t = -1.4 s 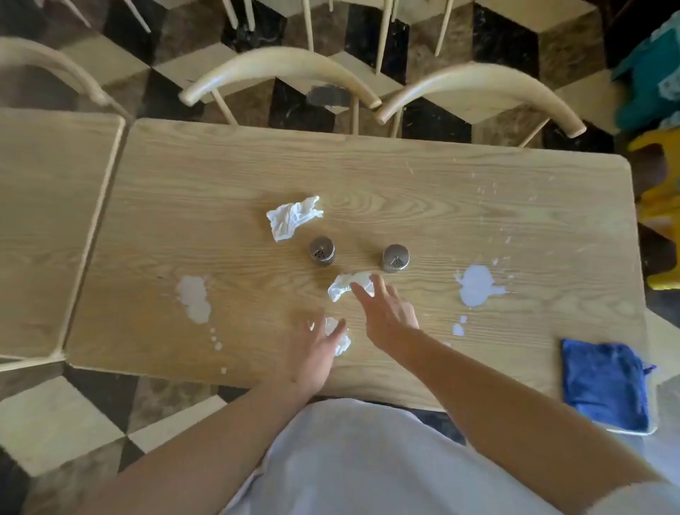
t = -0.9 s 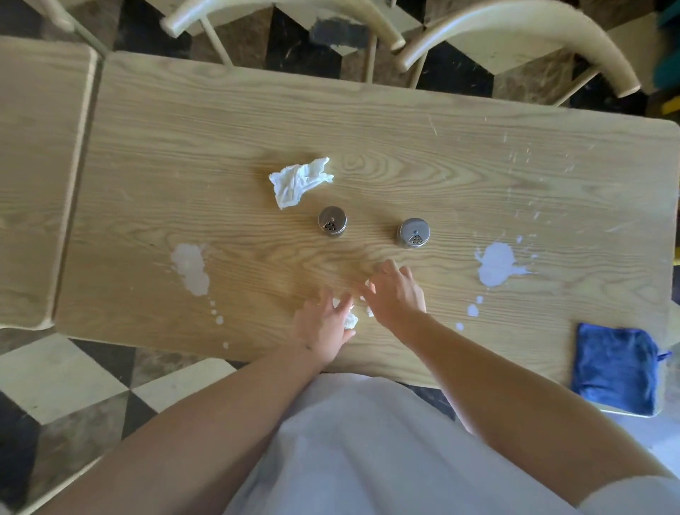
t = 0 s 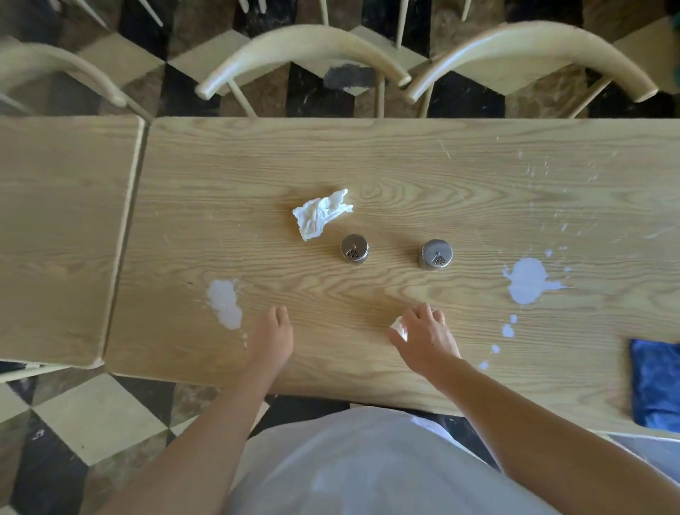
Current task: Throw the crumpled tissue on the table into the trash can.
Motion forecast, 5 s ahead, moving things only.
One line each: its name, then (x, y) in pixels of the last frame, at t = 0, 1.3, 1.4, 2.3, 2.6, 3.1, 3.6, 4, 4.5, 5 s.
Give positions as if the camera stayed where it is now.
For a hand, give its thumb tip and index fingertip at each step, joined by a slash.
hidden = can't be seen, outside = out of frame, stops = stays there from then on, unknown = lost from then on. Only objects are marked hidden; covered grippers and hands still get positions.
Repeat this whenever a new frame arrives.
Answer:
crumpled white tissue: (399, 327) hidden hidden outside outside outside outside outside outside outside
large crumpled white tissue: (320, 213) (298, 245) (295, 248) outside (614, 509) (652, 459) outside outside (631, 357) (604, 324)
left hand: (282, 312)/(288, 322) (288, 217)/(297, 212) (291, 224)/(295, 245) outside outside outside outside outside outside outside
right hand: (395, 327)/(404, 327) (395, 374)/(396, 367) (402, 381)/(401, 373) outside outside outside outside outside outside outside

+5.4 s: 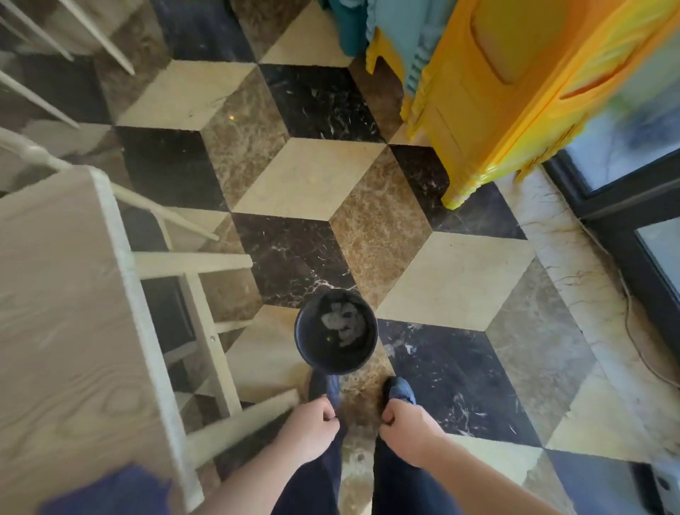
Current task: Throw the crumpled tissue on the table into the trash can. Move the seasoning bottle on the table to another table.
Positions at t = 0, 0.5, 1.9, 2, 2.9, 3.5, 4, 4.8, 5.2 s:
left hand: (331, 419)/(331, 427) outside outside outside outside outside outside outside outside
right hand: (385, 423)/(385, 420) outside outside outside outside outside outside outside outside

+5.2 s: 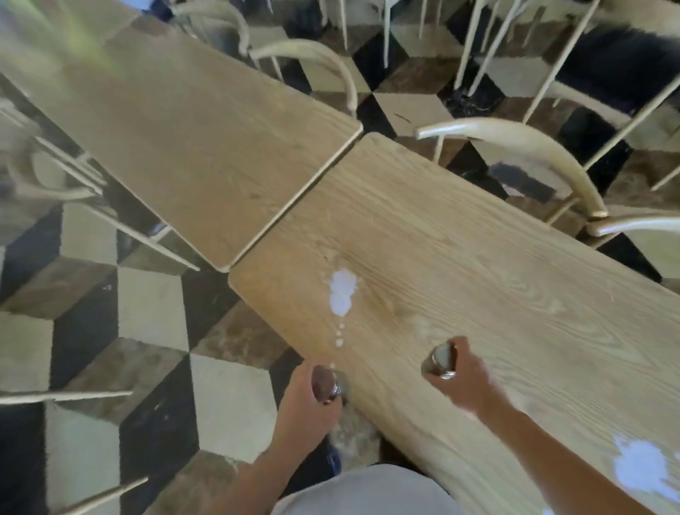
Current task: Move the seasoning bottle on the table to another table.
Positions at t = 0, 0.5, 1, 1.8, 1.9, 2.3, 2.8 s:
metal-lidded seasoning shaker: (325, 384) (147, 408) (131, 347) (164, 191) (173, 173) (198, 133) (200, 154)
metal-lidded seasoning shaker: (441, 361) (234, 372) (210, 308) (240, 215) (232, 207) (226, 176) (232, 169)
left hand: (340, 397)/(328, 370) (154, 417)/(128, 390) (138, 350)/(113, 332) (162, 192)/(162, 173) (167, 171)/(174, 156) (187, 135)/(192, 121) (193, 153)/(194, 141)
right hand: (423, 374)/(445, 354) (202, 394)/(221, 362) (184, 323)/(198, 296) (213, 210)/(233, 204) (206, 198)/(228, 195) (206, 167)/(220, 166) (214, 156)/(228, 158)

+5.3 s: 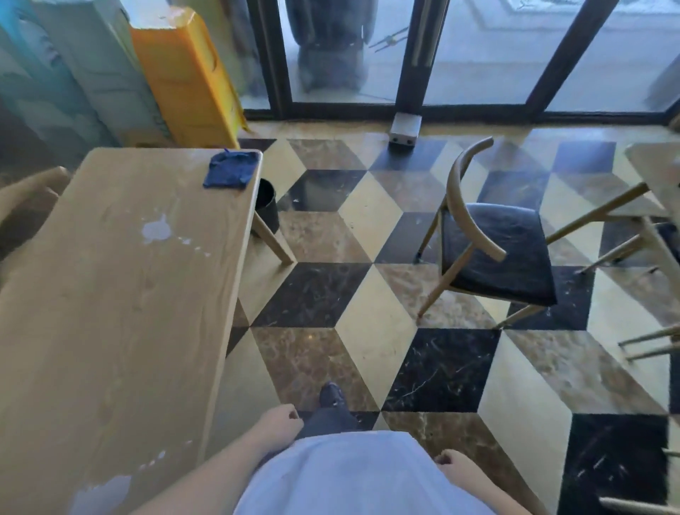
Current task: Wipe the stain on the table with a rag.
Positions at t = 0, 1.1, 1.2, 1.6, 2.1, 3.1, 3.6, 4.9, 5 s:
blue folded rag: (232, 170) (232, 170) (232, 170) (232, 170) (231, 170) (139, 162) (77, 195) (141, 168) (143, 176)

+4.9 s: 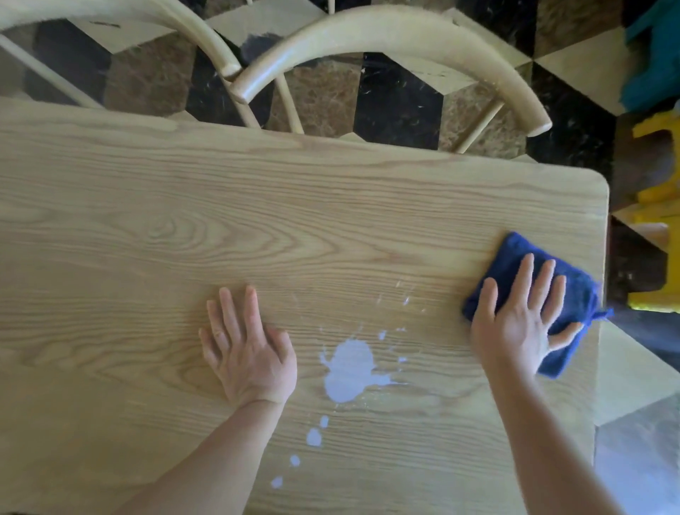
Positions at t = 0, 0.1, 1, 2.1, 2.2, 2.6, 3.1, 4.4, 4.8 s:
blue folded rag: (533, 303) (511, 306) (324, 252) (399, 357) (366, 409) (374, 481) (428, 336) (289, 386) (398, 492)
left hand: (269, 332)/(245, 293) (268, 331)/(244, 293) (264, 330)/(244, 290) (265, 333)/(246, 291) (265, 334)/(246, 294) (256, 352)/(252, 311) (224, 407)/(219, 360) (188, 450)/(183, 400) (184, 452)/(183, 400)
right hand: (491, 285)/(530, 263) (473, 278)/(518, 268) (279, 267)/(298, 223) (348, 363)/(381, 323) (319, 423)/(342, 379) (329, 480)/(356, 438) (370, 319)/(419, 293) (236, 411)/(258, 361) outside/(352, 501)

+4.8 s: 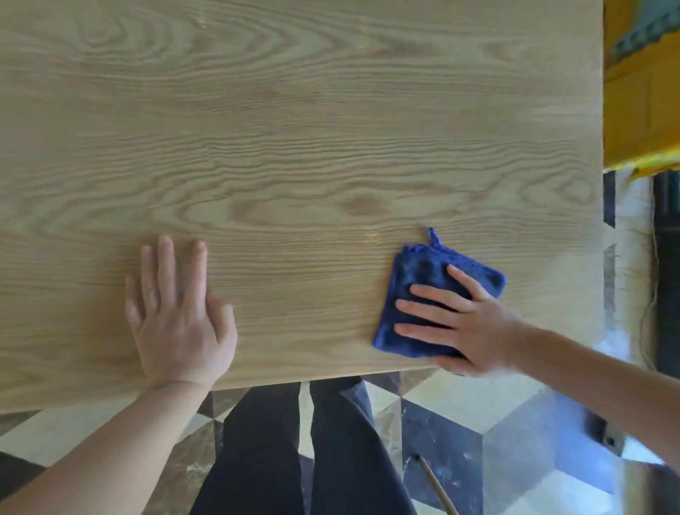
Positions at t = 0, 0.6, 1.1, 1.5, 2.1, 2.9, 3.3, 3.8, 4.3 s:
blue folded rag: (437, 301) (495, 191) (353, 294) (451, 87) (309, 268) (84, 353) (8, 316) outside outside
left hand: (207, 299)/(190, 245) (213, 299)/(190, 245) (212, 299)/(188, 246) (213, 299)/(190, 245) (215, 301)/(195, 250) outside outside outside outside
right hand: (427, 344)/(396, 314) (461, 177)/(506, 153) (324, 339)/(316, 284) (405, 79)/(453, 48) (266, 296)/(284, 240) (58, 405)/(59, 365) outside outside outside

